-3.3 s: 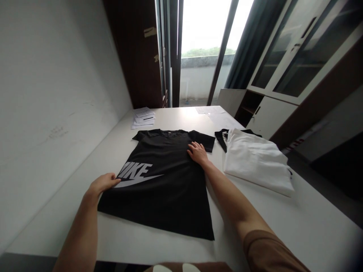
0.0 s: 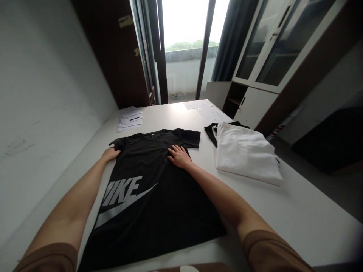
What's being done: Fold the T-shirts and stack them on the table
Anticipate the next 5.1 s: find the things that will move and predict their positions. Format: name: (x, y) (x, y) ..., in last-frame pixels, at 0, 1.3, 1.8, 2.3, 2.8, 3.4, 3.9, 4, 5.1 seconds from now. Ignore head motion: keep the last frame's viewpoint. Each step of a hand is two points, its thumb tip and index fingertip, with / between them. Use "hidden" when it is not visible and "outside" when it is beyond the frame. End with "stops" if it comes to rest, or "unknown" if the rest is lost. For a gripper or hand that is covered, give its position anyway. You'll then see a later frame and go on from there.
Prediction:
black Nike T-shirt: (152, 184) (158, 181) (165, 181) (163, 182) (161, 181) (156, 182) (158, 183) (158, 184) (162, 183)
left hand: (123, 149)/(120, 149) (139, 133)/(141, 135) (156, 152)/(155, 147) (148, 154)/(145, 151) (148, 149)/(145, 143) (143, 153)/(143, 148) (131, 186)/(130, 183) (129, 191)/(128, 190) (156, 189)/(156, 189)
right hand: (168, 157)/(168, 149) (170, 158)/(169, 151) (170, 157)/(169, 151) (169, 159)/(167, 152) (168, 160)/(167, 153) (161, 157)/(163, 150) (158, 144)/(160, 142) (155, 141)/(157, 140) (158, 134)/(160, 131)

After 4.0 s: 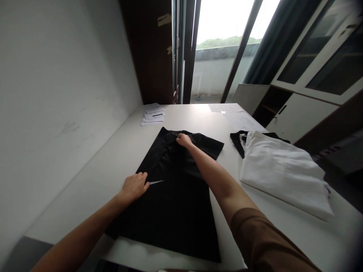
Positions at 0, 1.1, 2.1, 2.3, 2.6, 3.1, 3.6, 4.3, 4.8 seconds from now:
black Nike T-shirt: (174, 181) (178, 182) (177, 181) (178, 180) (177, 180) (178, 182) (177, 181) (166, 181) (163, 179)
left hand: (147, 182)/(146, 181) (173, 186)/(172, 186) (178, 189)/(182, 174) (185, 206)/(191, 188) (185, 211)/(192, 192) (204, 229)/(211, 208) (208, 231)/(208, 230) (176, 218)/(179, 220) (166, 214)/(170, 209)
right hand: (175, 139)/(177, 139) (179, 133)/(181, 131) (193, 142)/(194, 140) (193, 145)/(195, 140) (195, 144)/(196, 139) (215, 144)/(223, 142) (208, 138)/(208, 138) (175, 126)/(178, 125) (167, 133)/(169, 131)

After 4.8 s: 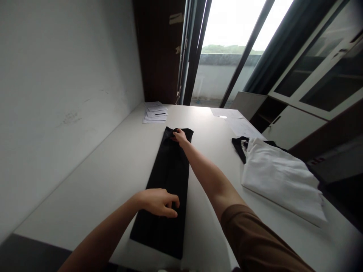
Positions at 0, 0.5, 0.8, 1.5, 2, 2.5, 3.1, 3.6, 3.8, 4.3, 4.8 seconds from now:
black Nike T-shirt: (168, 180) (169, 179) (169, 179) (171, 178) (172, 177) (172, 176) (173, 175) (177, 176) (178, 177) stops
left hand: (176, 217)/(178, 211) (177, 201)/(179, 198) (175, 199)/(175, 198) (194, 219)/(198, 204) (195, 222)/(200, 203) (193, 216)/(198, 201) (185, 204)/(184, 207) (195, 208)/(192, 210) (201, 227)/(200, 219) (208, 251)/(216, 226) (198, 226)/(205, 203)
right hand: (173, 133)/(174, 131) (172, 139)/(172, 132) (177, 139)/(177, 136) (188, 140)/(189, 136) (192, 137)/(198, 134) (197, 135)/(197, 136) (195, 138)/(199, 135) (199, 139)/(196, 137) (199, 139)/(195, 137) (194, 138)/(193, 136) (187, 140)/(189, 136)

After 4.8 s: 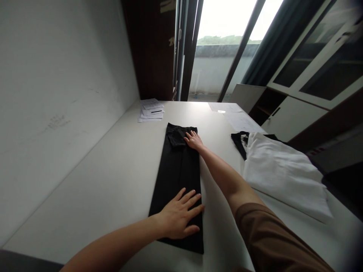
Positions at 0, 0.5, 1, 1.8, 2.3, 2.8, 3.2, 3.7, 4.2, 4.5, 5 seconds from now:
left hand: (199, 230)/(205, 205) (202, 233)/(208, 207) (204, 231)/(209, 209) (202, 233)/(209, 211) (186, 206)/(192, 188) (190, 213)/(196, 193) (186, 202)/(193, 187) (160, 174)/(168, 167) (158, 168)/(163, 161) stops
right hand: (185, 138)/(187, 133) (181, 154)/(180, 146) (173, 148)/(173, 140) (166, 140)/(167, 136) (177, 138)/(178, 134) (172, 152)/(172, 145) (172, 152)/(170, 145) (205, 180)/(195, 175) (198, 206)/(183, 188) (195, 215)/(176, 202) (191, 227)/(173, 220)

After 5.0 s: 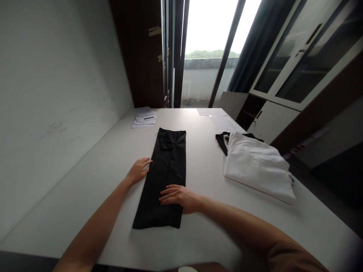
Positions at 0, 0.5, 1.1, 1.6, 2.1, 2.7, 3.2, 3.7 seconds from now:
black Nike T-shirt: (167, 171) (173, 160) (174, 160) (173, 162) (173, 164) (172, 163) (172, 163) (170, 161)
left hand: (148, 168)/(153, 162) (157, 178)/(159, 178) (166, 180)/(160, 182) (162, 175)/(167, 177) (165, 180)/(168, 179) (166, 181)/(167, 179) (163, 174)/(167, 175) (159, 170)/(165, 172)
right hand: (175, 212)/(159, 207) (184, 167)/(179, 167) (186, 166)/(181, 168) (184, 168)/(181, 170) (182, 169)/(181, 171) (181, 171)/(180, 172) (182, 176)/(182, 176) (180, 184)/(182, 186)

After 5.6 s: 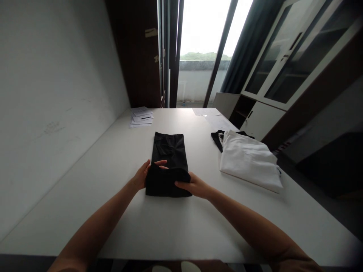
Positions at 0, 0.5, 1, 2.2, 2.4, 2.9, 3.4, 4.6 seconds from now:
black Nike T-shirt: (169, 165) (168, 199) (169, 188) (168, 185) (169, 184) (174, 170) (175, 171) (174, 168)
left hand: (153, 160)/(165, 163) (175, 189)/(181, 184) unknown
right hand: (175, 184)/(179, 187) (183, 217)/(183, 215) (178, 156)/(176, 158) (179, 159)/(178, 150) (180, 158)/(178, 153) (186, 149)/(186, 147) (184, 159)/(182, 155) (184, 156)/(186, 150)

